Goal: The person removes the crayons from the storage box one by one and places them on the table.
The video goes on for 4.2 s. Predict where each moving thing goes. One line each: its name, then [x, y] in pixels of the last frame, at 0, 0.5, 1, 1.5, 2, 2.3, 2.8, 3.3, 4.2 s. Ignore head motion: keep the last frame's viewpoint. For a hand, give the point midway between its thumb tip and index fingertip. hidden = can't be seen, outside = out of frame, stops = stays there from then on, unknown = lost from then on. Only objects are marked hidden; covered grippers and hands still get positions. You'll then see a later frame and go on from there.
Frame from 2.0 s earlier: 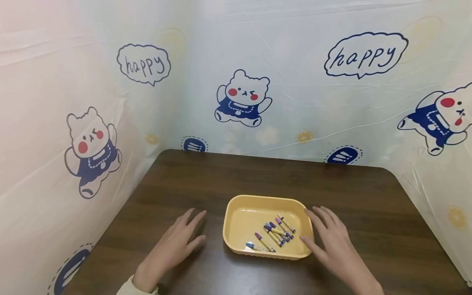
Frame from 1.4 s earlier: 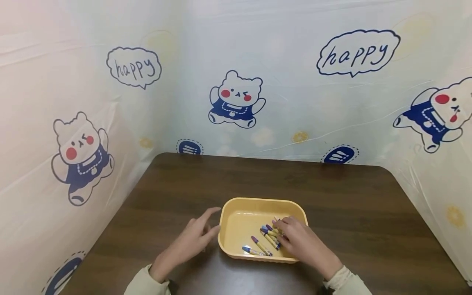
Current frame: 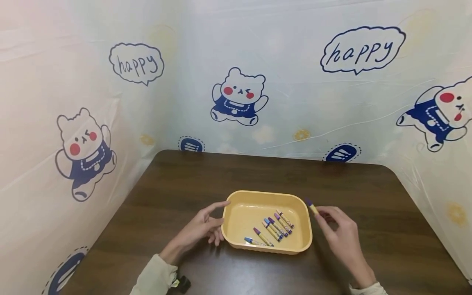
dark blue crayon: [314, 210] [334, 209] [331, 220] [325, 231] [325, 233] [323, 233] [322, 233] [324, 236] [324, 236]
right hand: [309, 214] [328, 215] [327, 227] [322, 238] [320, 241] [318, 240] [318, 239] [314, 226] [253, 239]

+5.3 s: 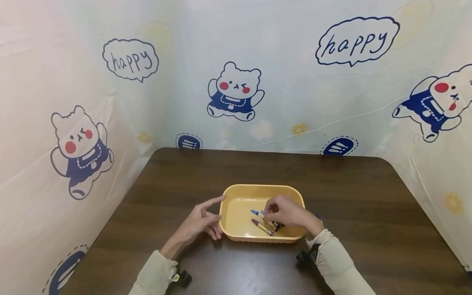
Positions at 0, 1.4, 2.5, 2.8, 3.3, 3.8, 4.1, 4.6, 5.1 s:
bright blue crayon: [261, 215] [266, 209] [304, 208] [321, 209] [327, 222] [325, 227] stops
right hand: [259, 219] [263, 212] [298, 211] [315, 211] [321, 224] [321, 230] [320, 230] [320, 229] [323, 223]

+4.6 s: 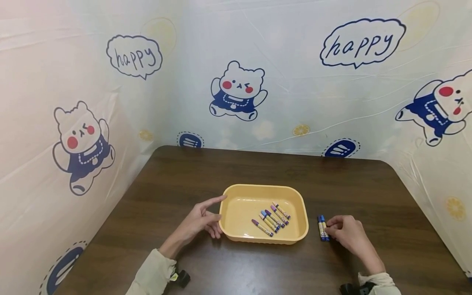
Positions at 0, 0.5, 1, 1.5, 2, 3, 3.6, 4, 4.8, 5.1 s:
purple crayon: [263, 228] [263, 228] [263, 228] [263, 228] [263, 228] [259, 224] [263, 212] [268, 207] [280, 204] [298, 207]
right hand: [321, 230] [324, 225] [304, 207] [281, 208] [263, 211] [256, 227] [258, 216] [263, 210] [274, 208] [291, 209]

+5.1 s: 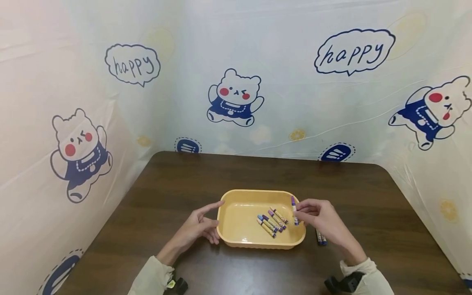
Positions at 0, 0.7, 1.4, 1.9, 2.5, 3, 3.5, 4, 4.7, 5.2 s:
purple crayon: [295, 211] [328, 224] [326, 232] [325, 232] [324, 232] hidden hidden hidden [325, 232] [325, 232]
right hand: [288, 213] [321, 226] [321, 234] [320, 234] [318, 227] [306, 218] [287, 212] [276, 214] [259, 225] [262, 234]

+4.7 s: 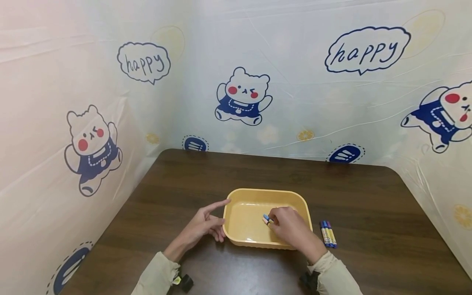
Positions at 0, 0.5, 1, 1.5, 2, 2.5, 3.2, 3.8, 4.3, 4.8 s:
pale pink crayon: [268, 225] [269, 227] [269, 227] [270, 226] [272, 224] [273, 222] [275, 215] [281, 211] [293, 214] [311, 215]
right hand: [264, 224] [268, 233] [268, 230] [267, 229] [265, 227] [270, 226] [268, 218] [276, 216] [288, 220] [304, 219]

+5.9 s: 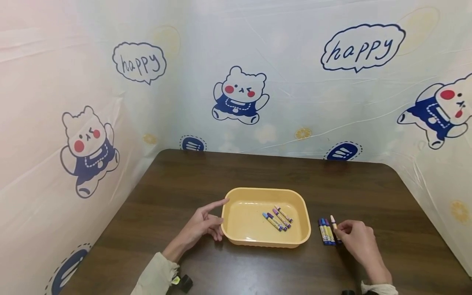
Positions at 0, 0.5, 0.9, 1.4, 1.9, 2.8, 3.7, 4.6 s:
right hand: [330, 232] [328, 233] [328, 232] [327, 229] [315, 214] [267, 211] [262, 221] [267, 226]

